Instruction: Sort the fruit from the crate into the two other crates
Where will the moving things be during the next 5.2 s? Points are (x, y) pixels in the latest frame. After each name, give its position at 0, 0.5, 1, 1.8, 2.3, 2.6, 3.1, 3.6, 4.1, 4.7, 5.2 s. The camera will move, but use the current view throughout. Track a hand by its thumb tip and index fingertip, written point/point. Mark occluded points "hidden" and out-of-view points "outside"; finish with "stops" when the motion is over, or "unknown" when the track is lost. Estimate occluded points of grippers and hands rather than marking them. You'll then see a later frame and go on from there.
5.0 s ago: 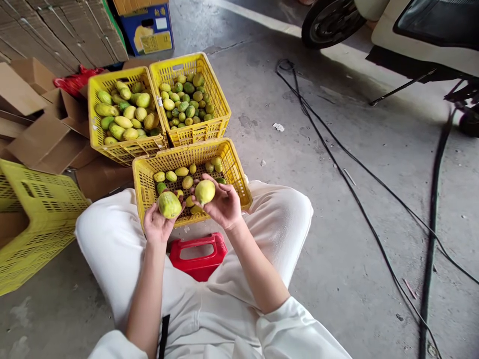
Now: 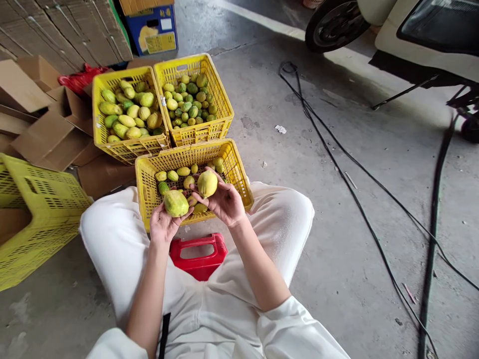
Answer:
small yellow-green lemon: (207, 183) (204, 188) (202, 194) (206, 187) (212, 191) (205, 188) (207, 186) (207, 187) (210, 189) (208, 192) (212, 190)
left hand: (163, 200)/(170, 189) (161, 199)/(167, 188) (164, 198)/(171, 193) (160, 201)/(168, 189) (168, 200)/(174, 193) (159, 200)/(167, 190) (154, 199)/(165, 191) (153, 198)/(165, 192) (155, 201)/(169, 195) (160, 199)/(169, 193) (165, 197)/(170, 196)
right hand: (217, 181)/(206, 172) (213, 183)/(202, 173) (203, 188)/(197, 181) (214, 186)/(206, 175) (207, 188)/(203, 180) (213, 185)/(202, 177) (219, 182)/(208, 170) (217, 182)/(207, 172) (212, 182)/(210, 177) (206, 187)/(205, 181) (207, 184)/(207, 179)

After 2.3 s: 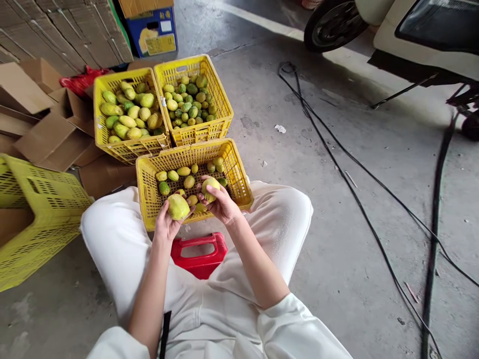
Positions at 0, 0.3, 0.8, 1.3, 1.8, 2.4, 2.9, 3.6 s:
large yellow-green lemon: (177, 206) (172, 202) (169, 201) (167, 201) (169, 206) (172, 206) (173, 207) (174, 211)
small yellow-green lemon: (211, 189) (205, 186) (207, 184) (206, 185) (209, 188) (207, 190) (211, 188) (209, 205)
left hand: (168, 199)/(174, 192) (159, 198)/(167, 189) (155, 198)/(165, 190) (153, 197)/(165, 191) (156, 200)/(169, 193) (161, 198)/(169, 192) (165, 196)/(170, 195) (171, 203)/(172, 201)
right hand: (206, 186)/(203, 179) (212, 183)/(201, 176) (218, 180)/(207, 168) (216, 181)/(206, 171) (211, 180)/(209, 176) (206, 185)/(205, 180) (207, 183)/(207, 178) (204, 190)/(206, 195)

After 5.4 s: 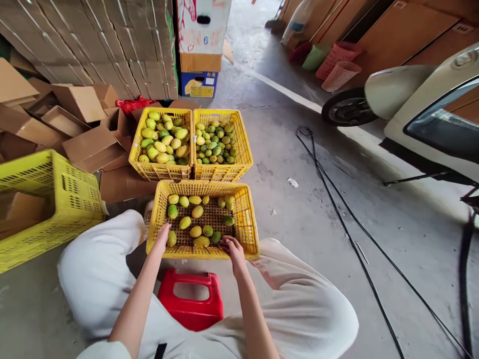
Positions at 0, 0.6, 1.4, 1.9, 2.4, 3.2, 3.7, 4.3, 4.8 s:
large bumpy yellow lemon: (185, 222) (187, 224) (186, 216) (172, 201) (192, 203) (189, 198) (195, 207) (199, 208) (198, 202)
small yellow lemon: (206, 199) (206, 199) (215, 213) (242, 216) (235, 211) (235, 209) stops
left hand: (174, 220)/(173, 219) (187, 231)/(183, 221) (193, 222)/(188, 215) (175, 196)/(180, 194) (189, 195)/(195, 192) (195, 193)/(194, 186) (199, 198)/(201, 190) (205, 202)/(204, 195) (202, 196)/(200, 193)
right hand: (223, 235)/(220, 237) (213, 210)/(206, 206) (209, 215)/(209, 210) (238, 213)/(236, 209) (236, 207)/(229, 203) (236, 201)/(230, 199) (233, 198)/(228, 196) (229, 205)/(229, 199) (227, 208)/(224, 194)

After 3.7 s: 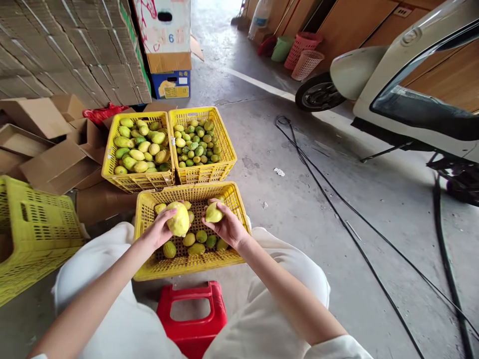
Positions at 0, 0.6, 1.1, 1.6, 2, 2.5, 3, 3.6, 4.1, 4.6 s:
large bumpy yellow lemon: (177, 218) (182, 219) (180, 212) (183, 211) (178, 210) (176, 208) (177, 210) (171, 204) (175, 216) (176, 211)
small yellow lemon: (214, 212) (218, 212) (216, 214) (213, 213) (209, 208) (215, 210) (216, 216) (220, 210) (218, 207) (222, 206)
left hand: (178, 209)/(181, 199) (185, 212)/(185, 203) (181, 206)/(181, 201) (178, 204)/(184, 199) (171, 199)/(181, 196) (171, 199)/(180, 197) (178, 202)/(183, 200) (167, 194)/(174, 192) (175, 205)/(182, 204) (174, 200)/(178, 199)
right hand: (216, 203)/(212, 201) (212, 212)/(213, 204) (209, 216)/(206, 199) (211, 210)/(209, 204) (216, 210)/(210, 196) (219, 200)/(213, 199) (216, 204)/(210, 205) (222, 197)/(213, 200) (215, 200)/(213, 200) (220, 195)/(216, 199)

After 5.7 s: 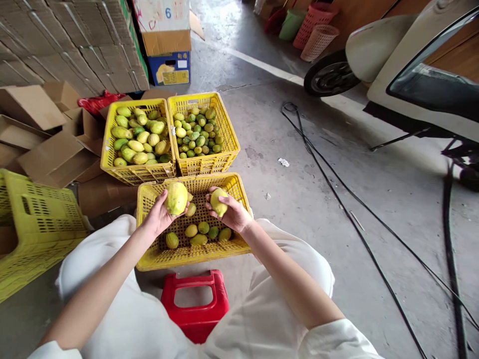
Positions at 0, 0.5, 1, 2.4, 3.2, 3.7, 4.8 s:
large bumpy yellow lemon: (177, 198) (175, 197) (179, 200) (176, 199) (174, 205) (173, 195) (172, 211)
left hand: (172, 187)/(180, 184) (166, 188)/(178, 185) (172, 195)/(182, 188) (167, 192)/(176, 186) (173, 194)/(179, 191) (165, 188)/(172, 186) (169, 201)/(172, 201)
right hand: (218, 199)/(214, 190) (219, 197)/(214, 187) (223, 194)/(217, 183) (224, 195)/(219, 185) (214, 200)/(214, 192) (219, 195)/(219, 183) (244, 173)/(235, 168)

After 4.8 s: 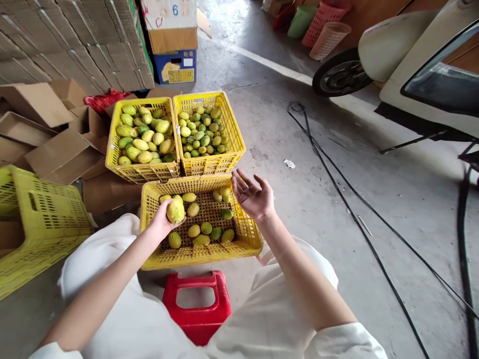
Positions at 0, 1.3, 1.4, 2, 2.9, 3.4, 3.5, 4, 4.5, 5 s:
large bumpy yellow lemon: (175, 210) (152, 124) stops
smooth pale yellow lemon: (194, 230) (194, 230) (194, 230) (194, 230) (194, 230) (193, 231) (193, 229) (181, 217) (182, 211) (179, 202)
round green lemon: (216, 233) (216, 233) (216, 233) (216, 233) hidden hidden hidden (190, 228) (224, 218) (228, 205)
left hand: (174, 201)/(176, 201) (118, 164)/(140, 156) (120, 165)/(140, 158) (113, 181)/(131, 172) (127, 199)/(134, 195) (130, 200)/(136, 195) (130, 200)/(136, 194) (173, 206)/(172, 202) (191, 205)/(192, 201) (178, 191)/(183, 191)
right hand: (251, 175)/(242, 169) (238, 190)/(238, 186) (239, 192)/(239, 188) (221, 214)/(224, 211) (212, 242)/(213, 238) (191, 239)/(192, 232) (190, 238)/(193, 235) (179, 235)/(178, 208) (229, 202)/(215, 206) (226, 197)/(219, 195)

